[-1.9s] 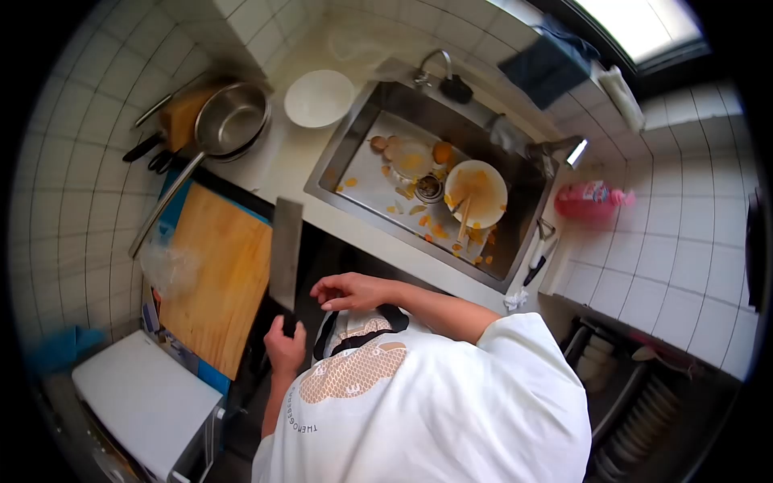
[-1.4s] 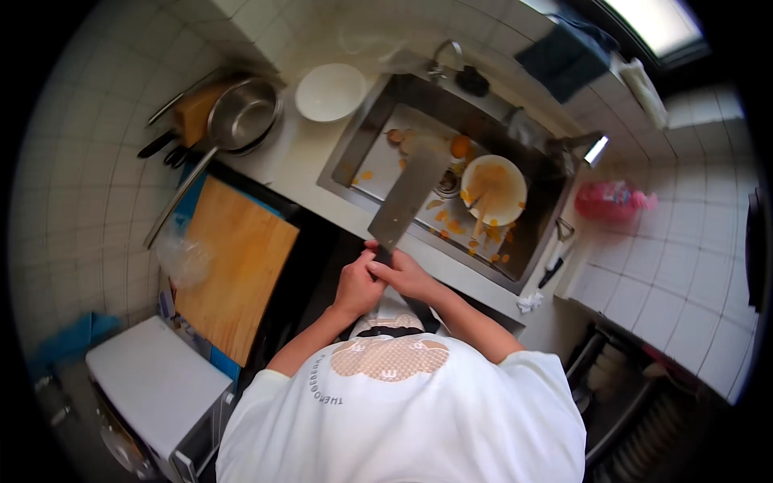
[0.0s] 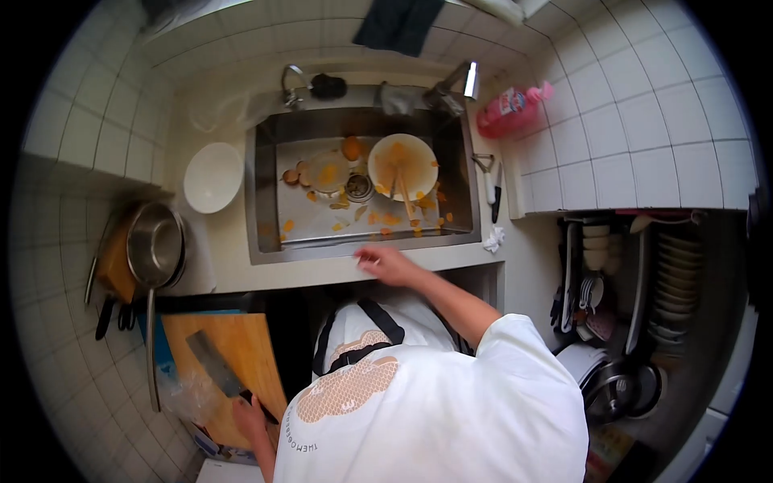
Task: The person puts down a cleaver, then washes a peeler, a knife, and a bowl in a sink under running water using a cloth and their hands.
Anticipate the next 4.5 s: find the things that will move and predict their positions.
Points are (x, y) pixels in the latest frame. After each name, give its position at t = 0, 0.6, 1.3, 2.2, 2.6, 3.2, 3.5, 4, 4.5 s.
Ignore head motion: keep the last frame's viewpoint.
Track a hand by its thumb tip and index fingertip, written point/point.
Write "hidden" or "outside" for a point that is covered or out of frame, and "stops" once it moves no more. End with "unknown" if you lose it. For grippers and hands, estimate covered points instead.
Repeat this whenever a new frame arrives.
Y-shaped peeler with white handle: (487, 174) (493, 166) (424, 159) (429, 143) (427, 144) (413, 142) (420, 147) (429, 149) (425, 152)
silver-grey dishcloth: (400, 99) (400, 99) (400, 99) (400, 99) (400, 99) (412, 127) (427, 134) (419, 142) (418, 148)
left hand: (251, 399)/(240, 400) (425, 241)/(419, 232) (418, 169)/(423, 175) (425, 153)/(429, 161) (424, 156)/(426, 163) (413, 156)/(413, 163) (417, 163)/(414, 168) (423, 165)/(420, 173) (416, 165)/(412, 172)
right hand: (362, 266)/(358, 257) (488, 184)/(491, 173) (459, 105)/(455, 111) (456, 112)/(455, 112) (441, 141)/(437, 142) (424, 134)/(422, 127) (435, 140)/(437, 135) (427, 148)/(429, 144) (428, 151)/(430, 145)

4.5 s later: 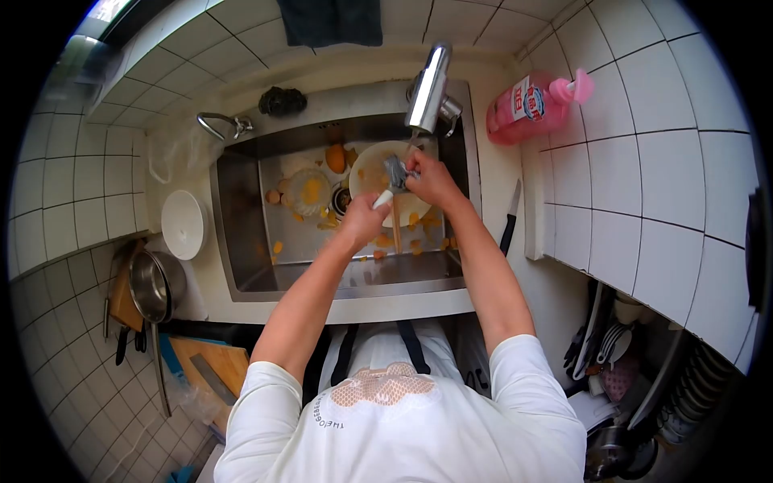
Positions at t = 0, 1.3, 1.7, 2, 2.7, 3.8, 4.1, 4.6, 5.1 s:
Y-shaped peeler with white handle: (390, 192) (372, 191) (379, 193) (375, 183) (380, 189) (393, 174) (396, 172) (404, 152) (377, 152)
silver-grey dishcloth: (397, 173) (394, 160) (390, 176) (405, 177) (418, 184) (407, 197) (400, 197) stops
left hand: (390, 201)/(386, 209) (375, 202)/(375, 207) (380, 201)/(378, 207) (371, 194)/(375, 201) (378, 207)/(369, 194) (381, 193)/(381, 180) (390, 189)/(388, 172) (410, 160)/(409, 152) (371, 148)/(386, 145)
right hand: (410, 177)/(413, 168) (399, 160)/(400, 150) (393, 174)/(394, 165) (402, 181)/(406, 175) (421, 182)/(428, 176) (419, 179)/(421, 172) (416, 158)/(409, 149) (406, 149)/(400, 137) (415, 171)/(431, 141)

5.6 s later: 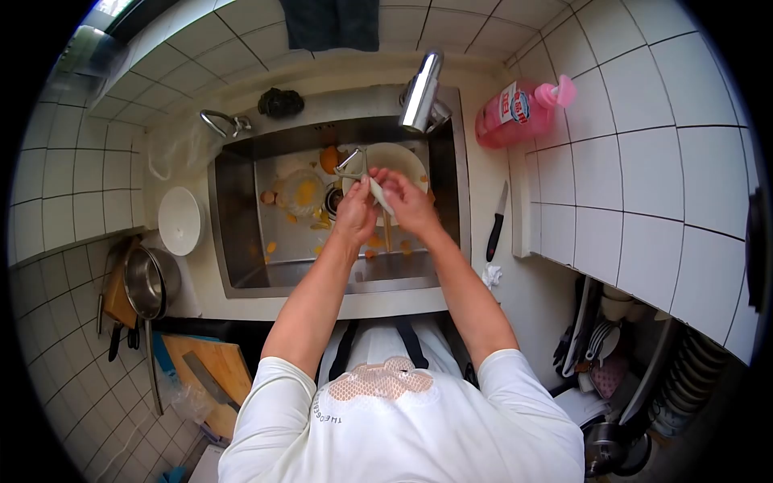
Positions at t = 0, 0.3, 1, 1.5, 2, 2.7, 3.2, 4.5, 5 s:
Y-shaped peeler with white handle: (365, 179) (353, 189) (365, 205) (383, 223) (430, 236) (526, 293) (520, 284) stops
small black-handled knife: (498, 220) (498, 220) (498, 220) (498, 220) (498, 220) (498, 220) (495, 212) (395, 162) (397, 160)
left hand: (364, 177)/(374, 171) (359, 189)/(372, 188) (363, 205)/(377, 201) (328, 227)/(334, 221) (337, 224)/(341, 216) (359, 224)/(364, 218) (406, 238)/(411, 232) (394, 177)/(399, 181) (396, 174)/(402, 179)
right hand: (385, 192)/(389, 174) (369, 195)/(362, 204) (374, 214)/(373, 208) (386, 239)/(380, 220) (427, 252)/(432, 233) (523, 307)/(537, 295) (494, 229)/(506, 215) (437, 122)/(434, 124) (432, 141)/(425, 146)

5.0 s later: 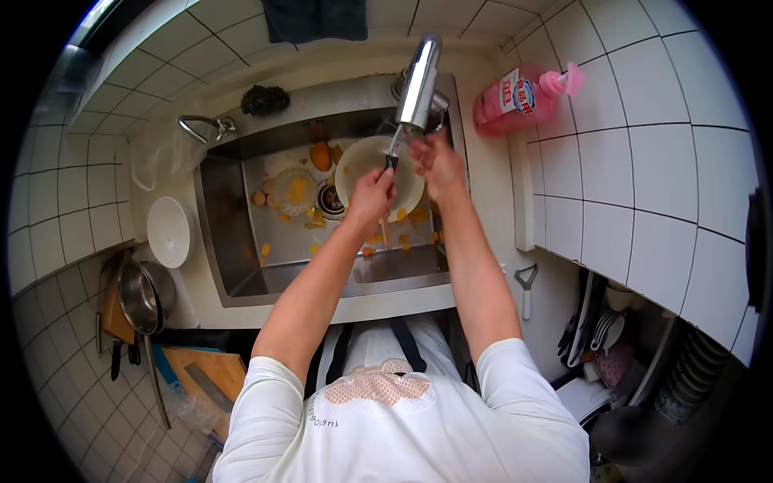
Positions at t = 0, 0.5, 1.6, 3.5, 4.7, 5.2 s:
cleaver with black handle: (209, 386) (209, 386) (209, 386) (205, 397) (214, 401) (214, 401)
small black-handled knife: (393, 155) (378, 158) (357, 200) (338, 243) (145, 299) (150, 288)
chrome faucet lever: (440, 110) (440, 110) (424, 133) (418, 101) stops
left hand: (392, 170)/(398, 175) (379, 172)/(386, 175) (349, 224)/(340, 215) (236, 412)/(227, 415) (214, 389)/(208, 383) (211, 378)/(208, 370)
right hand: (429, 133)/(422, 138) (381, 144)/(379, 147) (430, 139)/(443, 116) (342, 263)/(337, 243) (139, 307)/(139, 302) (156, 316)/(149, 308)

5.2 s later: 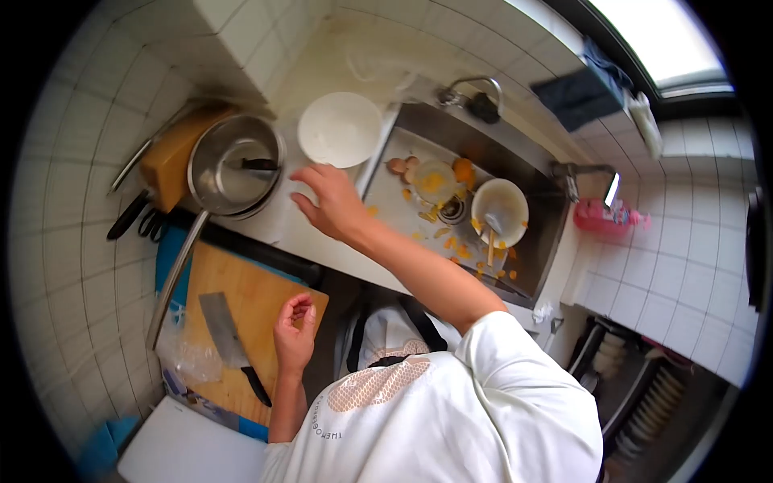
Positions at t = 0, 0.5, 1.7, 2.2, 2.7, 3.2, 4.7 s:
silver-grey dishcloth: (494, 223) (491, 221) (499, 221) (484, 214) (487, 215) (493, 215) (512, 149)
left hand: (313, 307)/(309, 297) (461, 266)/(460, 254) (509, 216)/(508, 212) (498, 210)/(495, 206) (502, 212)/(500, 207) (511, 211)/(509, 207) (519, 151)/(512, 135)
right hand: (302, 197)/(304, 181) (503, 227)/(504, 219) (523, 227)/(527, 220) (510, 221)/(509, 217) (511, 216)/(509, 212) (523, 211)/(514, 211) (537, 159)/(544, 151)

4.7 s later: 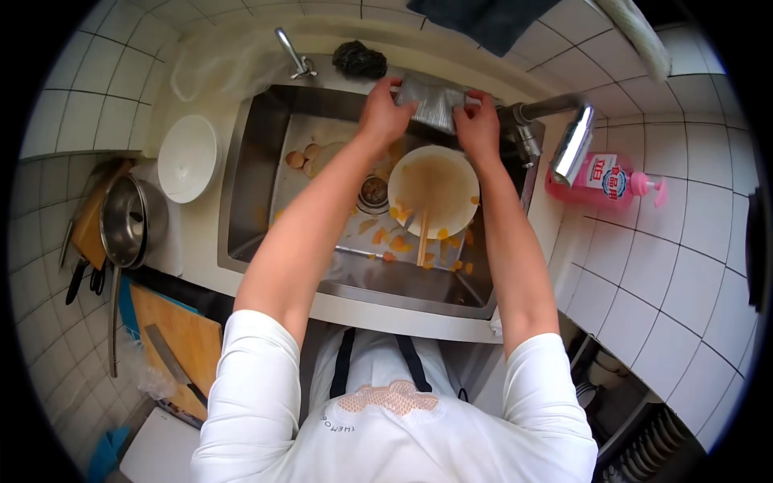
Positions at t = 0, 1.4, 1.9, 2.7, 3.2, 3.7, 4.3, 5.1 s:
pair of wooden chopsticks: (424, 234) (422, 210) (418, 216) (421, 224) (389, 183) (403, 192) (413, 196) (378, 177)
small metal spoon: hidden (423, 214) (423, 214) (423, 214) (415, 207) (453, 193) (440, 203) (381, 184)
left hand: (414, 104)/(401, 85) (417, 230)/(418, 247) (406, 238)/(406, 255) (410, 247)/(413, 259) (390, 216)/(387, 222) (406, 221)/(404, 229) (408, 229)/(408, 238) (398, 207)/(389, 208)
right hand: (456, 109)/(469, 95) (429, 202)/(418, 204) (437, 179)/(429, 181) (440, 177)/(432, 180) (406, 193)/(404, 195) (423, 190)/(419, 193) (433, 186)/(431, 189) (413, 185)/(412, 181)

